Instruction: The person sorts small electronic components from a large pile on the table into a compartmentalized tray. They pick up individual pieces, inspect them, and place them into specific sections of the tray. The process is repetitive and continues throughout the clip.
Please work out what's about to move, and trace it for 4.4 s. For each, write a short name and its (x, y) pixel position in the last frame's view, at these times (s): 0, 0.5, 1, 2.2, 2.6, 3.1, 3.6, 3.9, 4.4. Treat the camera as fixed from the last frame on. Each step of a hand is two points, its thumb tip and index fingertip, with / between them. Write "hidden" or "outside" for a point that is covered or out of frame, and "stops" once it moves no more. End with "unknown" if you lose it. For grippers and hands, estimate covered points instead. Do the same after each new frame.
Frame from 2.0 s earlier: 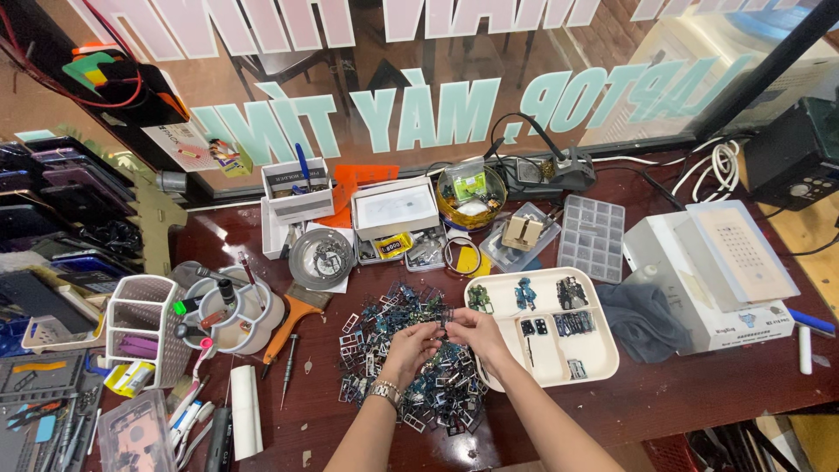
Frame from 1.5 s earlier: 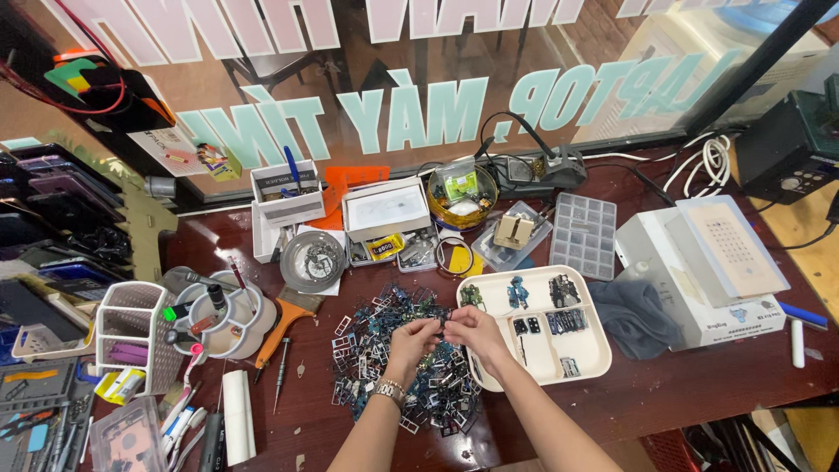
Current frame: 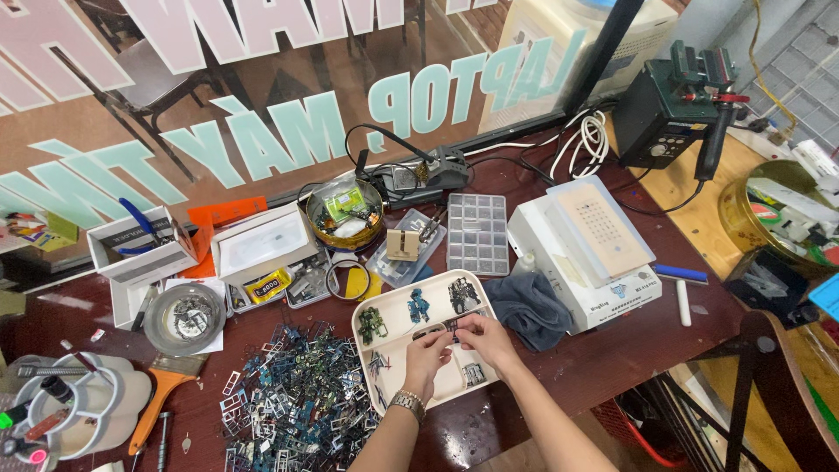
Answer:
small dark SIM card tray: (454, 329) (457, 327) (449, 330) hidden (485, 372) stops
left hand: (448, 335)/(451, 332) (437, 333)/(441, 331) (444, 338)/(445, 335) (455, 364)/(459, 358) (416, 363)/(420, 362) (329, 378)/(336, 374) (315, 385)/(319, 380) (327, 383)/(331, 378) (325, 377)/(327, 368)
right hand: (458, 332)/(455, 329) (468, 331)/(468, 326) (456, 333)/(453, 326) (483, 355)/(480, 359) (418, 357)/(418, 351) (358, 384)/(353, 377) (346, 389)/(352, 382) (338, 383)/(343, 384) (339, 383)/(339, 369)

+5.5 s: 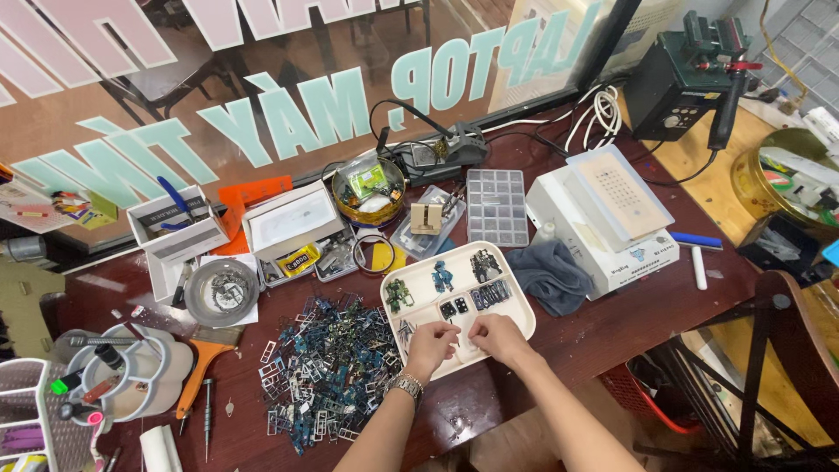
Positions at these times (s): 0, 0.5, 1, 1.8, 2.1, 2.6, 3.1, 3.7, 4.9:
left hand: (453, 331)/(460, 332) (452, 331)/(458, 332) (441, 331)/(447, 331) (414, 329)/(420, 326) (356, 344)/(360, 340) (335, 360)/(341, 356) (340, 348)/(344, 349) (298, 371)/(294, 366) (329, 364)/(330, 360)
right hand: (474, 340)/(473, 336) (473, 351)/(469, 350) (466, 338)/(467, 334) (421, 318)/(427, 320) (391, 336)/(392, 336) (364, 353)/(371, 343) (350, 344)/(352, 343) (333, 383)/(320, 371) (347, 386)/(340, 354)

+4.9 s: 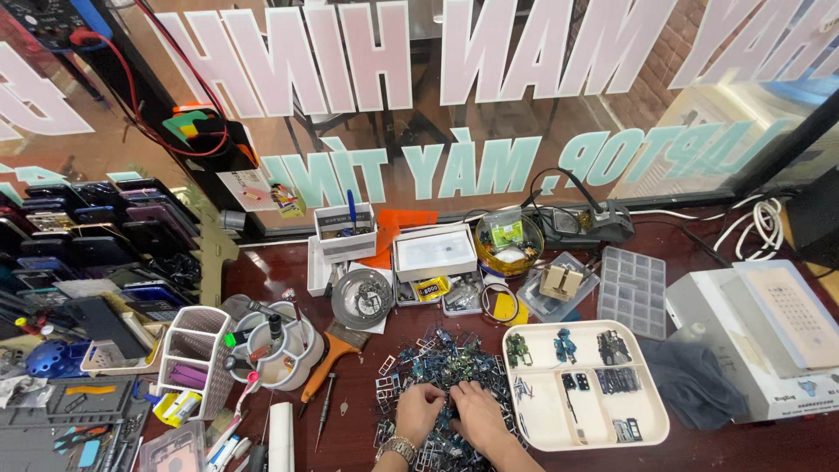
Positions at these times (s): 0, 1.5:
left hand: (441, 399)/(440, 395) (474, 341)/(480, 335)
right hand: (454, 427)/(453, 393) (497, 342)/(488, 341)

